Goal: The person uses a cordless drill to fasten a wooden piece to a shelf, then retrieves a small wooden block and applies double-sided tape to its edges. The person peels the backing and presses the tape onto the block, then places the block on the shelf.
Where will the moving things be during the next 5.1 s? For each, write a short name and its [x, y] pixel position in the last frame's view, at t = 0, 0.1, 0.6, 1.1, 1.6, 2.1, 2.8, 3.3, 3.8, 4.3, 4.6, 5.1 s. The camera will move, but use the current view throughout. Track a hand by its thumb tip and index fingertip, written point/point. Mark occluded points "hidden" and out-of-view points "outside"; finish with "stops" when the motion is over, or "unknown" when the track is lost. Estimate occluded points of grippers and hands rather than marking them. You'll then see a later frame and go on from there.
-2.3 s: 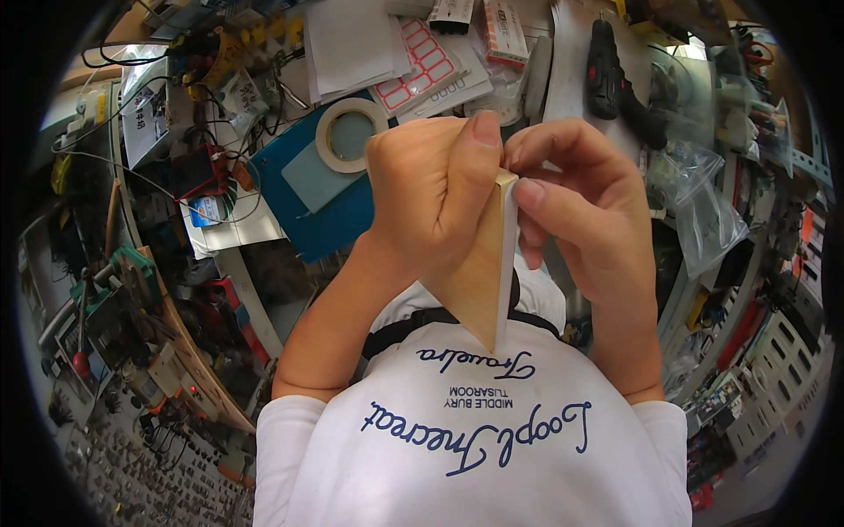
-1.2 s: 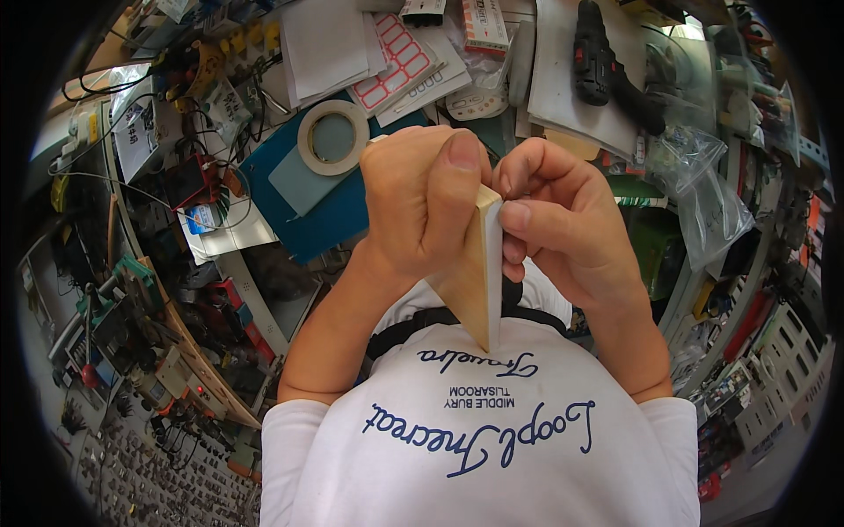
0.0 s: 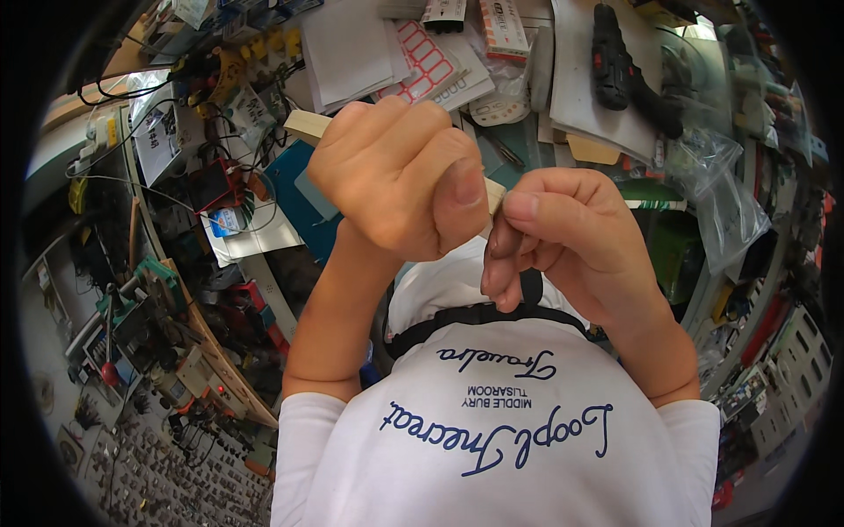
flat wooden board: [485, 204] [494, 207] [501, 219] [497, 219] [491, 225] [491, 232] [488, 242] [484, 245] [476, 262] [476, 271] stops
white tape backing strip: hidden hidden hidden hidden hidden hidden hidden [500, 237] [501, 257] [509, 262] stops
left hand: [473, 148]/[452, 164] [479, 151]/[453, 167] [491, 163]/[462, 171] [483, 162]/[457, 174] [481, 161]/[456, 177] [479, 162]/[459, 177] [480, 168]/[460, 180] [476, 161]/[456, 184] [466, 145]/[450, 176] [486, 131]/[449, 176] [490, 126]/[450, 175] [496, 129]/[453, 173]
right hand: [516, 189]/[503, 241] [519, 194]/[503, 241] [521, 205]/[508, 253] [515, 200]/[508, 255] [516, 198]/[509, 257] [518, 203]/[510, 260] [520, 207]/[509, 271] [519, 212]/[510, 251] [528, 205]/[533, 196] [546, 192]/[551, 194] [547, 187]/[553, 188] [552, 189]/[550, 190]

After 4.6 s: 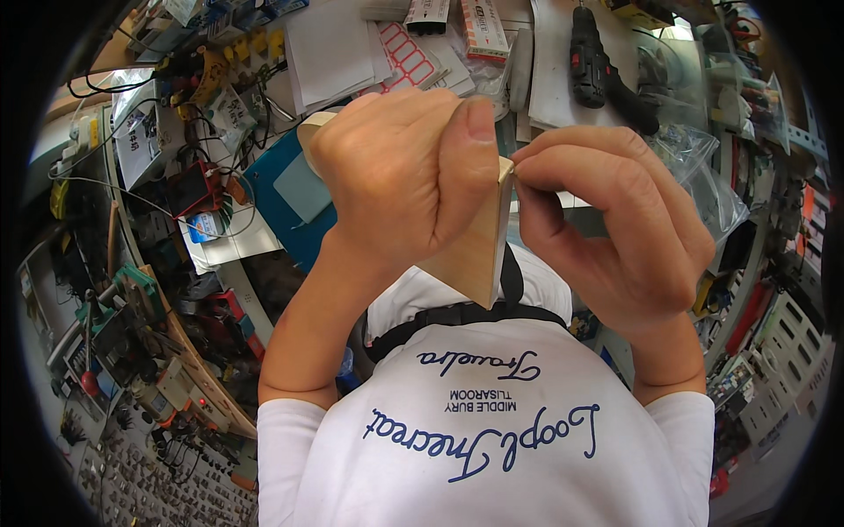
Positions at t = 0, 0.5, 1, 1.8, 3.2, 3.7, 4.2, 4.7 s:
flat wooden board: [470, 253] [470, 251] [469, 253] [467, 257] [379, 171] [359, 104] outside outside
white tape backing strip: [502, 240] [504, 235] [503, 237] [499, 238] [414, 157] [428, 74] [485, 66] [622, 144]
left hand: [480, 108]/[439, 158] [486, 112]/[442, 157] [483, 107]/[443, 155] [493, 122]/[456, 157] [289, 21]/[348, 65] outside/[311, 2] outside outside
right hand: [535, 166]/[545, 160] [540, 168]/[541, 163] [543, 169]/[546, 167] [543, 178]/[541, 172] [567, 239]/[582, 223] [518, 106]/[523, 78] [597, 242]/[618, 235] [652, 254]/[658, 252]

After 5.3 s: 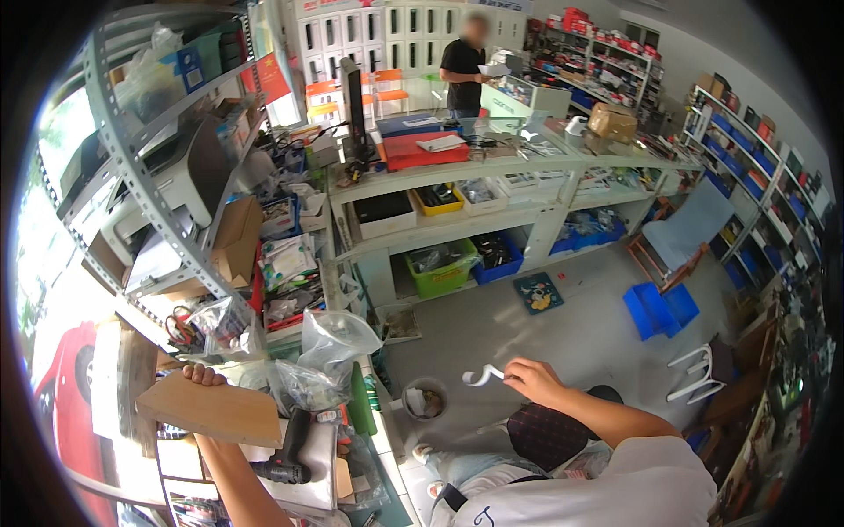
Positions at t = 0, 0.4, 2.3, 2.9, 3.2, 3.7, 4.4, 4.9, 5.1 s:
flat wooden board: [214, 412] [235, 376] [278, 467] [220, 453] [196, 460] [227, 492] [209, 496] [200, 444] [199, 459]
white tape backing strip: [484, 374] [524, 390] hidden hidden hidden hidden hidden hidden hidden
left hand: [183, 374]/[187, 378] [202, 332]/[209, 337] [219, 448]/[233, 441] [172, 504]/[178, 480] [161, 522]/[178, 495] outside/[184, 517] outside/[183, 519] [205, 474]/[199, 488] [199, 476]/[192, 495]
right hand: [506, 382]/[508, 377] [536, 373]/[535, 370] [453, 393]/[450, 393] [295, 459]/[273, 438] [261, 461]/[258, 461] [251, 430]/[234, 421] [235, 487]/[225, 476] [240, 440]/[232, 454] [233, 443]/[228, 458]

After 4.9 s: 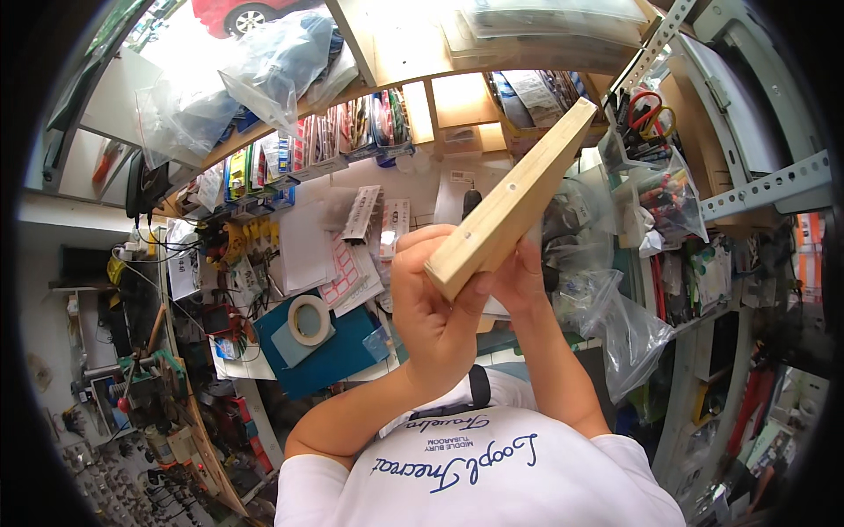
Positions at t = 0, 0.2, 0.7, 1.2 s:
flat wooden board: [514, 198] [487, 196] [392, 61] [408, 0]
left hand: [485, 279]/[447, 247] [475, 261]/[425, 221] [416, 143]/[398, 99] [411, 35]/[398, 15]
right hand: [522, 239]/[493, 211] [519, 237]/[488, 209] [430, 118]/[413, 121] [440, 166]/[405, 177]

